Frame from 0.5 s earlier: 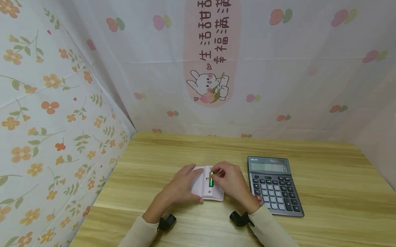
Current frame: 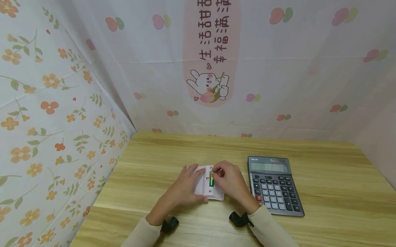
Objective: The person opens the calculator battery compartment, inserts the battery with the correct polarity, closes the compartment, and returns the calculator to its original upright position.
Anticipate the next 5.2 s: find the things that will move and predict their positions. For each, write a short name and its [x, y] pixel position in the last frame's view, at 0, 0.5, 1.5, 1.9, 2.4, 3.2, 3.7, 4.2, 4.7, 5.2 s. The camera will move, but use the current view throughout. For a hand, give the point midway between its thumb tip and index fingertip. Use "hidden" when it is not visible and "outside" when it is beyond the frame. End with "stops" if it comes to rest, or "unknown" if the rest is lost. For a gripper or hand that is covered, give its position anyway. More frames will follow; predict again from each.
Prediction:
right hand: [215, 174] [214, 177] [214, 178] [214, 178] [214, 178] [214, 179] [216, 178] [225, 176] [235, 184] [236, 188]

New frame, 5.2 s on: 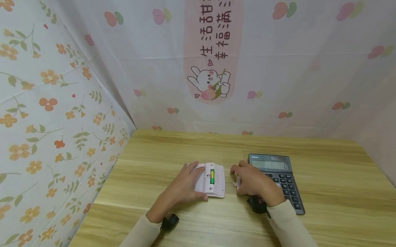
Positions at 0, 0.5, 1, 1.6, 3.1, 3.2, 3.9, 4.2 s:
small pink battery cover: [238, 182] [236, 180] [231, 173] [230, 166] [213, 173] stops
right hand: [237, 186] [237, 184] [232, 176] [231, 168] [213, 175] stops

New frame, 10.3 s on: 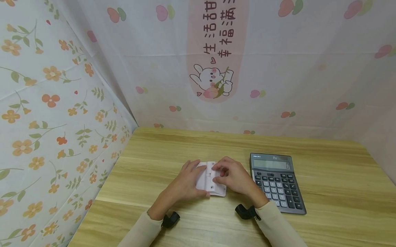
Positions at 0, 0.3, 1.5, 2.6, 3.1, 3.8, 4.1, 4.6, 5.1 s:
right hand: [216, 176] [216, 176] [218, 175] [219, 172] [223, 169] [222, 169] [224, 169] stops

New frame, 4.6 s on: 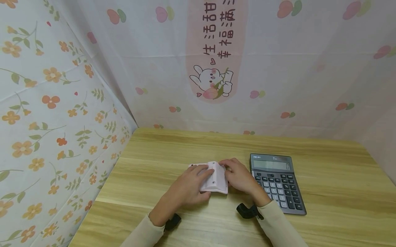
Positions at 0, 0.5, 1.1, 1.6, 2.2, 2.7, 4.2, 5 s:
pink calculator: [208, 177] [208, 174] [209, 172] [209, 169] [208, 164] [206, 170] [212, 175] [213, 176]
left hand: [213, 182] [213, 178] [213, 173] [212, 170] [210, 163] [204, 160] [201, 162] [202, 163]
right hand: [224, 168] [226, 168] [224, 169] [227, 166] [230, 160] [231, 159] [229, 162] [229, 163]

